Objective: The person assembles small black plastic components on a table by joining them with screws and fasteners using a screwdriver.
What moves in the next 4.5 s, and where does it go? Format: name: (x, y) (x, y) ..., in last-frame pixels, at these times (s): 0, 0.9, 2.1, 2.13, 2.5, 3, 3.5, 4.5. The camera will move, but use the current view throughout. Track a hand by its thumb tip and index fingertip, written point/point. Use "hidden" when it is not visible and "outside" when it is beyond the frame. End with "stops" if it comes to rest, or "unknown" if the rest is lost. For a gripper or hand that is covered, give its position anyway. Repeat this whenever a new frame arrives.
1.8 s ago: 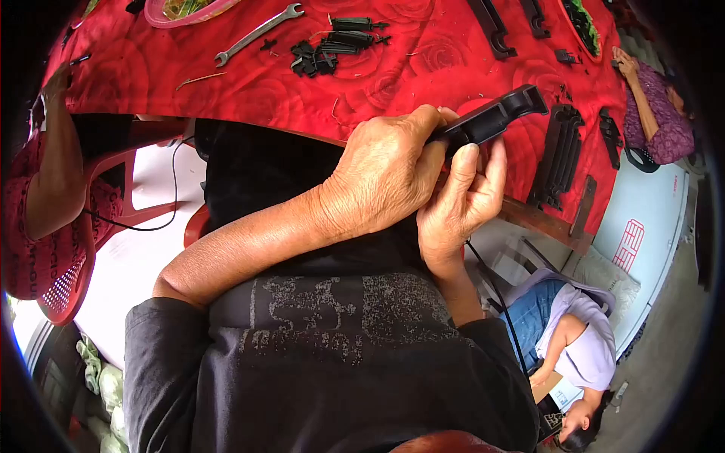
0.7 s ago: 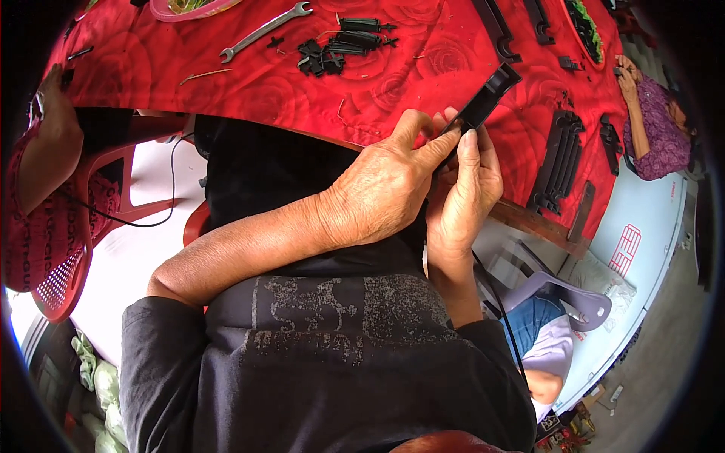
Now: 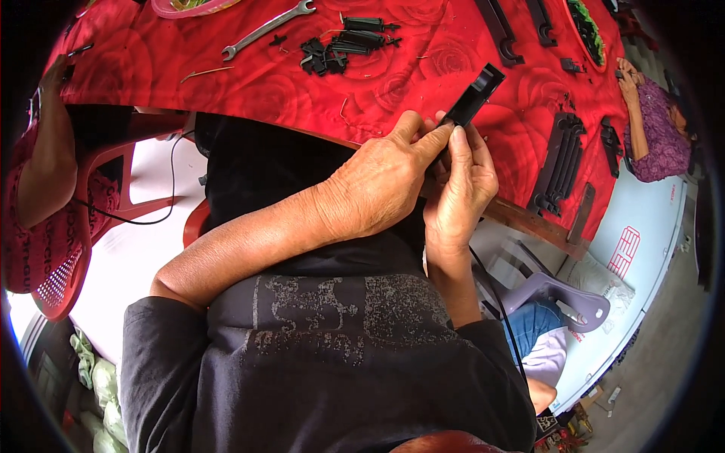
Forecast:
left hand: (418, 170)/(444, 126) (421, 171)/(429, 157) (422, 155)/(451, 126) (422, 155)/(451, 125) (422, 154)/(451, 119) (431, 162)/(448, 118) (431, 171)/(445, 142) (378, 52)/(374, 44)

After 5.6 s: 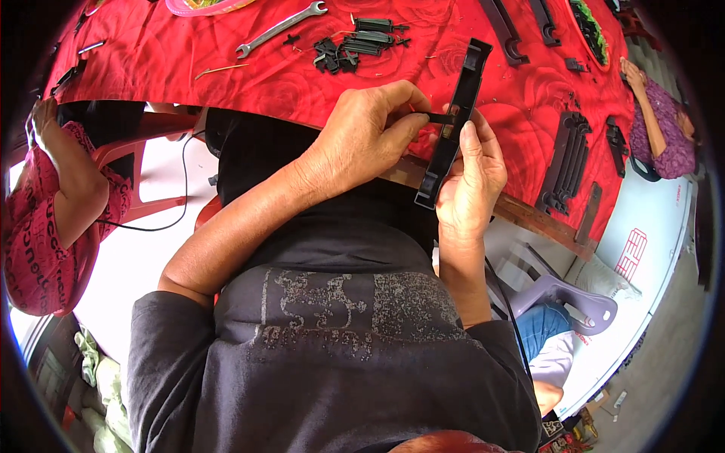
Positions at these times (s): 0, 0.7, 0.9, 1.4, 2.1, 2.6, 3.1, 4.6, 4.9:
long black plastic housing: (454, 122) (458, 123) (462, 126) (469, 134) (461, 149) (457, 157) (454, 161) stops
small black plastic clip: (439, 118) (433, 137) (435, 143) (433, 151) (445, 149) (458, 155) (461, 160) stops
left hand: (419, 120)/(420, 114) (421, 138)/(418, 140) (422, 144)/(417, 144) (418, 151)/(411, 155) (439, 148)/(431, 156) (442, 151)/(429, 158) (447, 156)/(425, 159) (446, 165)/(426, 170) (446, 160)/(425, 165)
right hand: (472, 126)/(467, 108) (461, 130)/(475, 105) (475, 129)/(481, 106) (492, 135)/(489, 106) (472, 176)/(492, 128) (460, 184)/(483, 135) (454, 194)/(481, 139) stops

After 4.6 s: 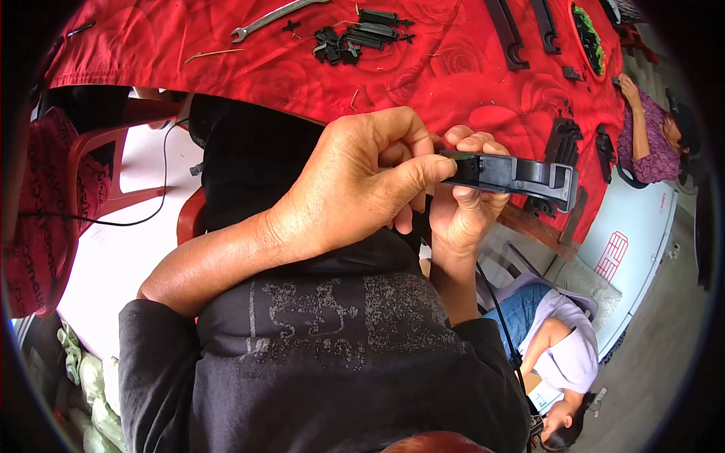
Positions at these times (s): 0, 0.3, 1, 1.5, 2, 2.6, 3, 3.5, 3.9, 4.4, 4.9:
long black plastic housing: (455, 168) (453, 164) (449, 166) (448, 171) (433, 168) (435, 155) stops
small black plastic clip: (463, 168) (462, 164) (461, 165) (463, 170) (449, 166) (452, 151) (458, 146) (458, 140) (456, 141) stops
left hand: (450, 166)/(427, 170) (451, 161)/(427, 165) (447, 164)/(419, 166) (443, 168)/(421, 156) (425, 166)/(404, 153) (429, 152)/(403, 110) (440, 157)/(427, 122) (448, 150)/(436, 124) (447, 152)/(437, 132) (448, 151)/(434, 140) (445, 153)/(440, 130)
right hand: (454, 203)/(483, 143) (456, 198)/(481, 141) (445, 204)/(480, 142) (443, 209)/(480, 148) (431, 198)/(456, 138) (452, 177)/(459, 116) (467, 170)/(456, 109) (477, 166)/(454, 106) (472, 169)/(453, 111) (460, 168)/(439, 113) (475, 166)/(451, 113)

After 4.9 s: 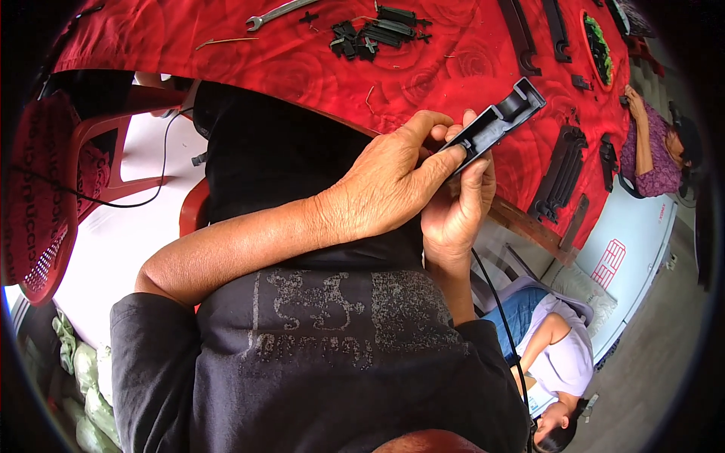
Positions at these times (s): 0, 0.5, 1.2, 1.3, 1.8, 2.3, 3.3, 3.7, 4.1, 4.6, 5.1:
long black plastic housing: (452, 156) (455, 160) (451, 153) (454, 153) (449, 157) (439, 173) (461, 190) (460, 199) stops
left hand: (458, 154)/(453, 132) (456, 154)/(453, 131) (458, 154)/(452, 127) (458, 155)/(452, 125) (445, 112)/(469, 57) (404, 145)/(409, 123) (455, 201)/(455, 177) (454, 209)/(453, 197) (452, 211)/(454, 191) (446, 209)/(458, 198) (448, 211)/(453, 200)
right hand: (487, 169)/(465, 115) (488, 169)/(471, 115) (485, 159)/(466, 115) (489, 158)/(468, 115) (474, 143)/(457, 116) (485, 141)/(437, 126) (514, 209)/(485, 145) (512, 212)/(477, 156) (506, 216)/(474, 161) (506, 209)/(465, 161) (496, 218)/(461, 166)

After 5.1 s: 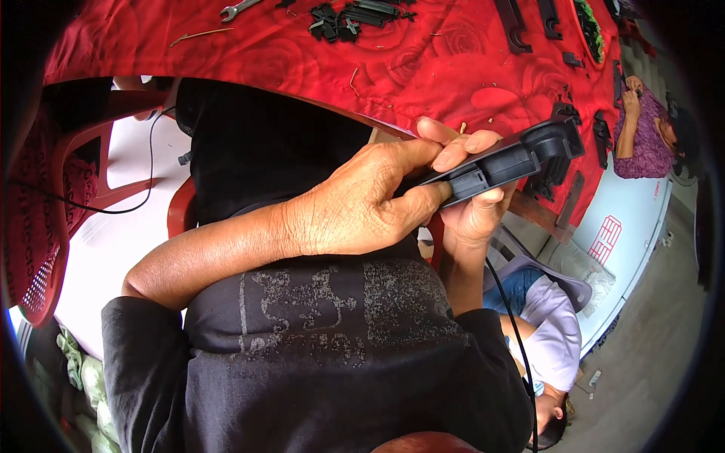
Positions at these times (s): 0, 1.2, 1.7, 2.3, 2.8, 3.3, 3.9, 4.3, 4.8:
long black plastic housing: (455, 185) (460, 178) (462, 176) (467, 183) (466, 183) (470, 176) (475, 169) stops
left hand: (447, 194)/(451, 182) (472, 180)/(445, 188) (473, 175)/(455, 199) (470, 191)/(467, 184) (464, 190)/(456, 176) (429, 192)/(453, 162) (436, 183)/(493, 151) (431, 194)/(486, 153) (429, 193)/(483, 148)
right hand: (498, 200)/(458, 147) (490, 205)/(450, 152) (489, 207)/(450, 140) (510, 201)/(463, 144) (508, 204)/(465, 140) (540, 191)/(496, 130) (528, 171)/(466, 123) (515, 166)/(460, 134) (505, 163)/(461, 146)

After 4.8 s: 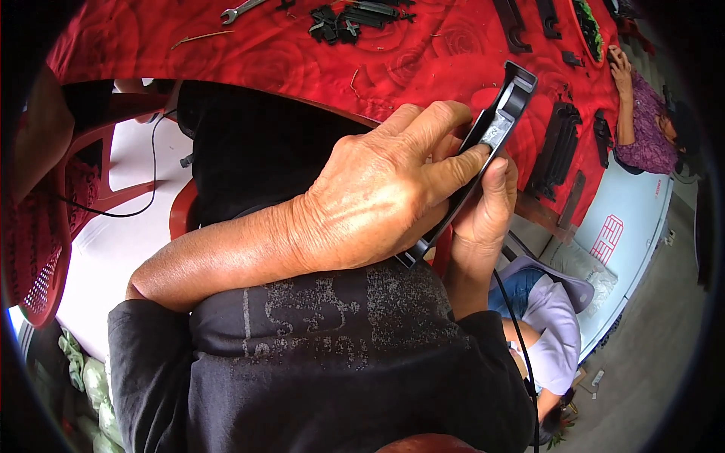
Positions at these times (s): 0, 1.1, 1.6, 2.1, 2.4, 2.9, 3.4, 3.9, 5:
long black plastic housing: (473, 168) (469, 164) (469, 160) (470, 157) (469, 152) (475, 162) (467, 160) (460, 165) (453, 154)
left hand: (428, 194)/(481, 148) (427, 186)/(474, 152) (427, 179)/(480, 147) (436, 203)/(470, 156) (440, 216)/(483, 146) (441, 211)/(495, 158) (458, 168)/(453, 145) (454, 168)/(441, 157) (466, 156)/(453, 169)
right hand: (503, 162)/(460, 147) (513, 157)/(457, 118) (510, 155)/(455, 123) (526, 162)/(481, 115) (526, 168)/(486, 120) (521, 173)/(480, 129) (512, 167)/(476, 110) (508, 171)/(461, 98) (504, 161)/(470, 109)

